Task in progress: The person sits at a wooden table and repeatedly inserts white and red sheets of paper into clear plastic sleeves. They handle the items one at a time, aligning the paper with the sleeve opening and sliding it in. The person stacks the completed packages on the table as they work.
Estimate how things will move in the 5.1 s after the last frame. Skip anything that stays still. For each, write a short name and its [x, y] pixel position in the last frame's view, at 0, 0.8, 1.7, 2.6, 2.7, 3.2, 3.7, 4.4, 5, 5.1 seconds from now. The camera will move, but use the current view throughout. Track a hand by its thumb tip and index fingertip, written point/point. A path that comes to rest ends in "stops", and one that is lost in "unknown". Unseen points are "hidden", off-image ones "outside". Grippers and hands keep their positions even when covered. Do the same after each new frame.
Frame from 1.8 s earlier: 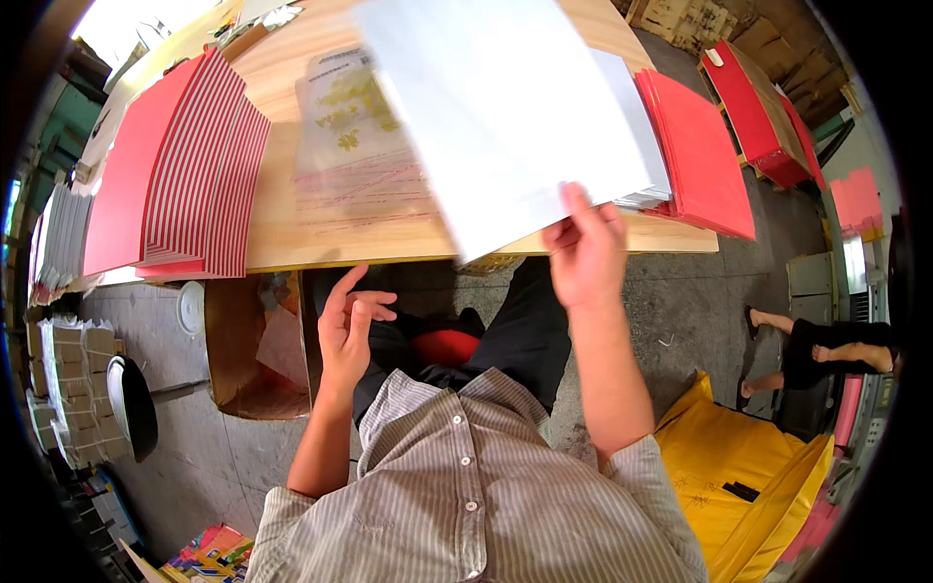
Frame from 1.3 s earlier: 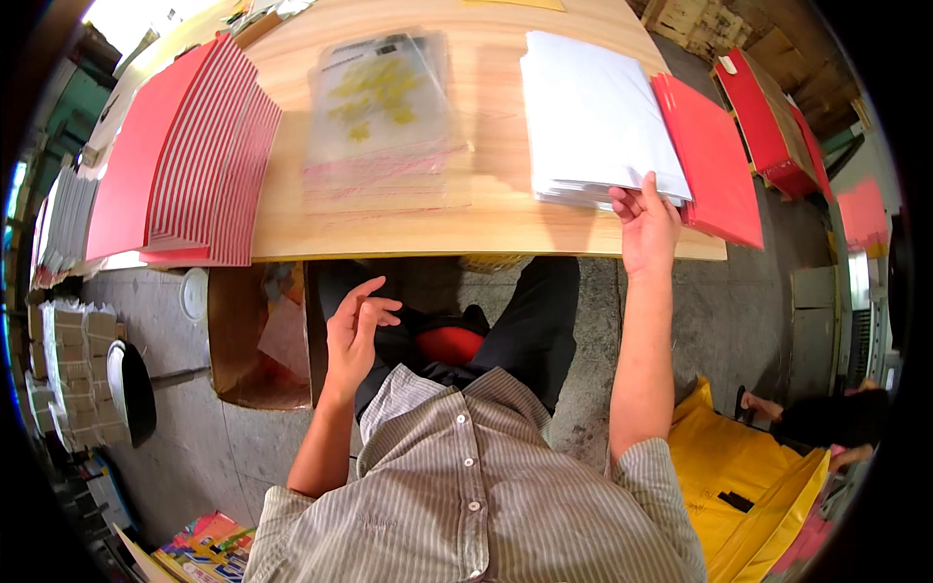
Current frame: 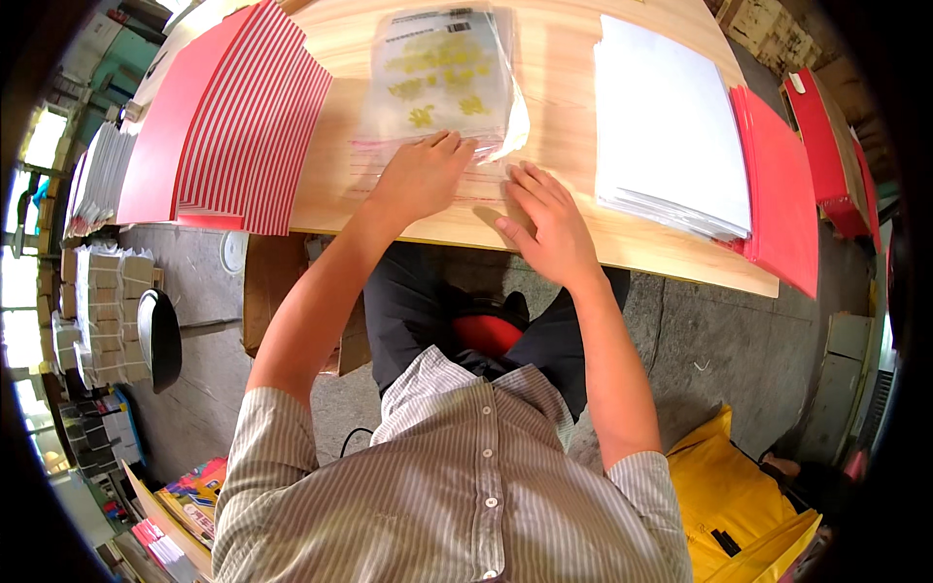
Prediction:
clear plastic sleeve with yellow print: [440, 85] [440, 86] [440, 85] [440, 75] [436, 80] [428, 144] [438, 151] [453, 150] stops
left hand: [455, 164]/[464, 148] [471, 167]/[460, 155] [482, 178]/[465, 152] [430, 106]/[428, 104] [431, 113]/[429, 108] [460, 226]/[462, 213] [464, 245]/[476, 229] [386, 132]/[368, 115] [400, 119]/[389, 103] [399, 116]/[390, 101]
right hand: [500, 219]/[512, 182] [520, 197]/[537, 165] [511, 192]/[533, 154] [482, 203]/[499, 155] [482, 202]/[499, 153] [495, 194]/[501, 160] [551, 156]/[548, 138] [537, 162]/[540, 135] [518, 123]/[541, 105] [510, 119]/[530, 104]

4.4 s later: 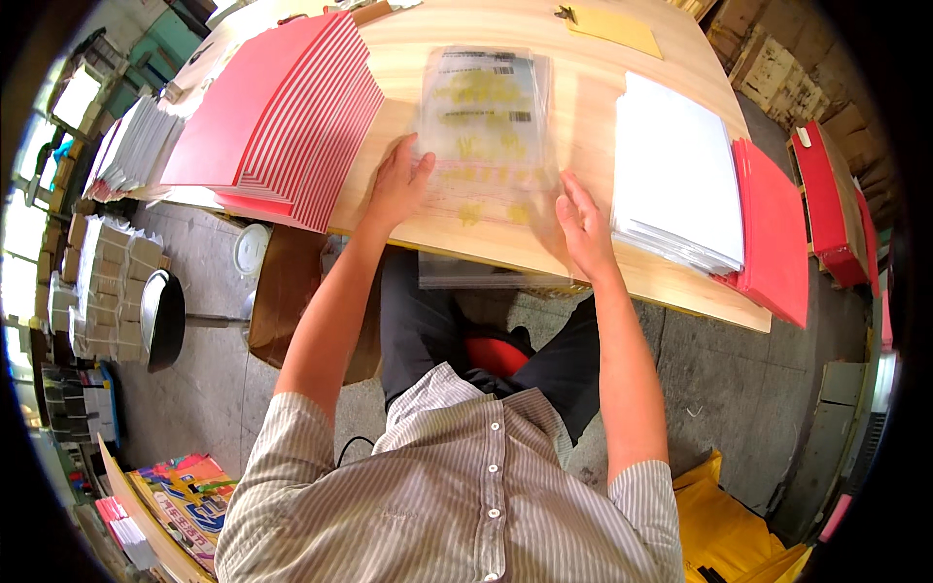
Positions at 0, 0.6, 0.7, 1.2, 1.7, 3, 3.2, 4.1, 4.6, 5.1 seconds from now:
clear plastic sleeve with yellow print: [488, 178] [491, 177] [488, 175] [492, 173] [489, 173] [508, 163] [494, 162] stops
left hand: [430, 154]/[413, 137] [443, 144]/[432, 129] [442, 141]/[434, 128] [452, 136]/[437, 123] [449, 130]/[436, 116] [444, 176]/[429, 154] [434, 192]/[421, 158] [228, 182]/[235, 145] stops
right hand: [561, 195]/[564, 174] [547, 161]/[566, 148] [541, 156]/[556, 146] [543, 157]/[567, 139] [548, 159]/[564, 145] [550, 171]/[556, 140] [555, 167]/[561, 137] [559, 160]/[565, 139] stops

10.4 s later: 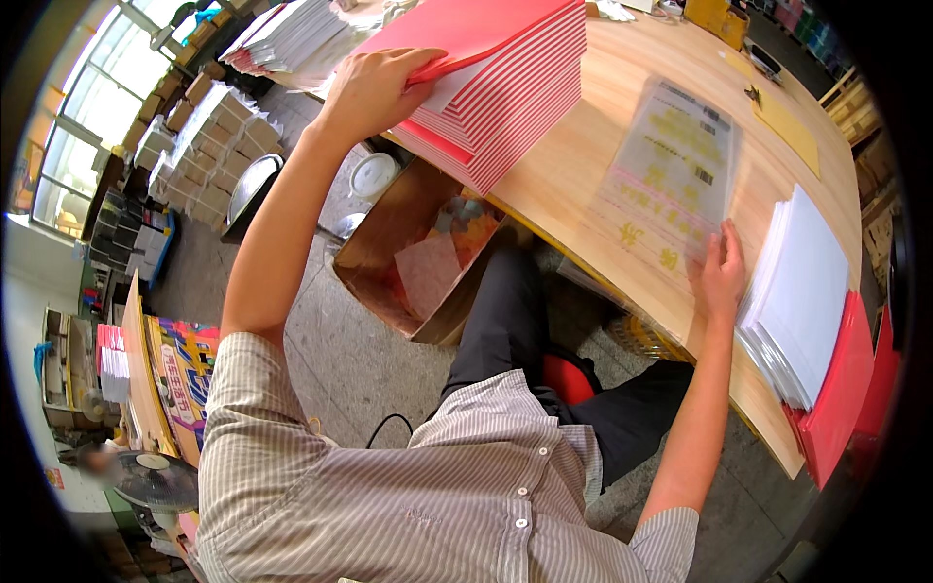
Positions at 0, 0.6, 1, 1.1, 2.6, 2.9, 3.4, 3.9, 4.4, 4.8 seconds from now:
clear plastic sleeve with yellow print: [660, 206] [660, 206] [660, 206] [660, 206] [660, 206] [660, 206] [660, 206] [660, 206] [671, 221] [673, 228]
bunch of red paper sheets: [461, 25] [469, 14] outside outside [664, 237] [662, 236] [658, 348] [637, 429] [607, 418] [601, 416]
left hand: [420, 82]/[439, 51] [405, 68]/[428, 44] outside outside [596, 196]/[606, 171] [599, 192]/[604, 164] [609, 292]/[630, 260] [590, 272]/[605, 247] [591, 267]/[610, 250] [590, 266]/[609, 261]
right hand: [715, 235]/[723, 222] [712, 235]/[722, 222] [709, 235]/[721, 215] [709, 242]/[721, 220] [701, 302]/[713, 275] [696, 303]/[706, 282] [705, 440]/[728, 408] [661, 502]/[674, 482] [642, 489]/[654, 467] [637, 485]/[648, 463]

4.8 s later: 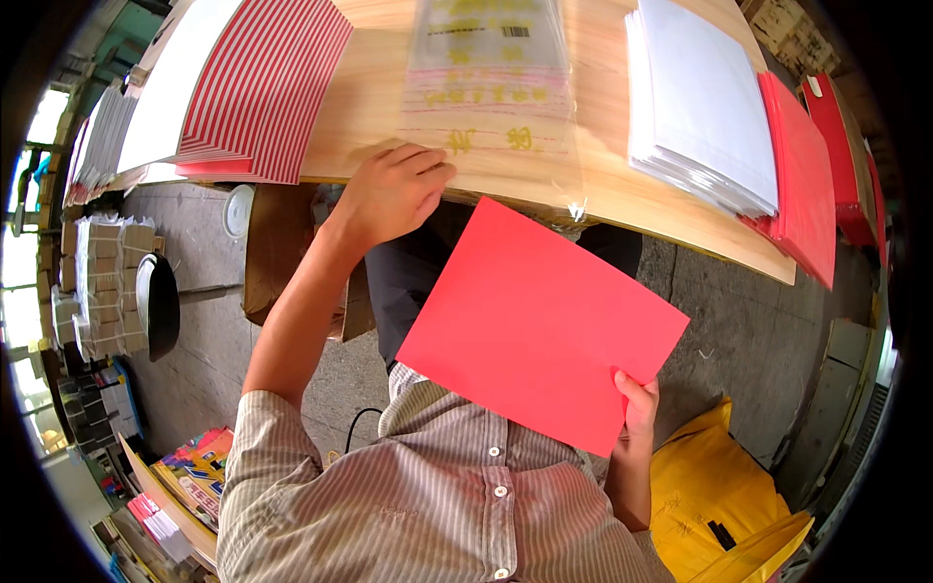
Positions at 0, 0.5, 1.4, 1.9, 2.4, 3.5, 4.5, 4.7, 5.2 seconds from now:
clear plastic sleeve with yellow print: [490, 98] [494, 97] [500, 99] [501, 97] [492, 112] [494, 112] [491, 117] stops
bunch of red paper sheets: [542, 324] [545, 316] [552, 316] [568, 304] [601, 298] [608, 291] [598, 288] [595, 287] [607, 288]
left hand: [434, 186]/[449, 169] [449, 183]/[454, 173] [456, 176]/[463, 169] [477, 186]/[477, 185] [490, 220]/[489, 216] [488, 230]/[507, 213] [469, 228]/[480, 214] [457, 262]/[453, 237] [483, 258]/[487, 230]
right hand: [620, 374]/[621, 345] [623, 372]/[623, 343] [629, 371]/[632, 343] [640, 367]/[641, 340] [653, 372]/[656, 347] [650, 367]/[654, 345] [641, 365]/[647, 341] [644, 363]/[647, 340] [657, 360]/[659, 337]

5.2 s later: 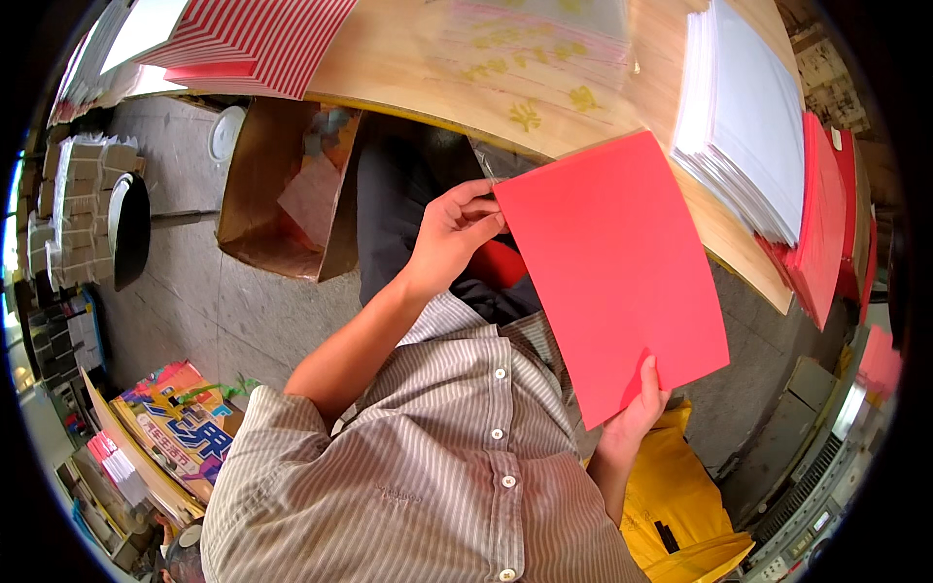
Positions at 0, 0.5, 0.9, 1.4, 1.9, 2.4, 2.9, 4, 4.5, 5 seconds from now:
clear plastic sleeve with yellow print: [535, 70] [537, 67] [537, 67] [537, 66] [537, 66] [540, 65] [535, 61] [515, 60] [512, 60] [513, 70]
bunch of red paper sheets: [617, 273] [617, 271] [617, 271] [616, 269] [613, 269] [609, 268] [606, 268] [591, 259] [588, 267] [591, 269]
left hand: [500, 215]/[509, 187] [499, 214]/[503, 185] [496, 216]/[500, 181] [494, 215]/[497, 179] [490, 207]/[496, 174] [494, 214]/[503, 188] [517, 195]/[521, 177] [561, 192]/[577, 192] [564, 199]/[580, 198] [575, 204]/[591, 205]

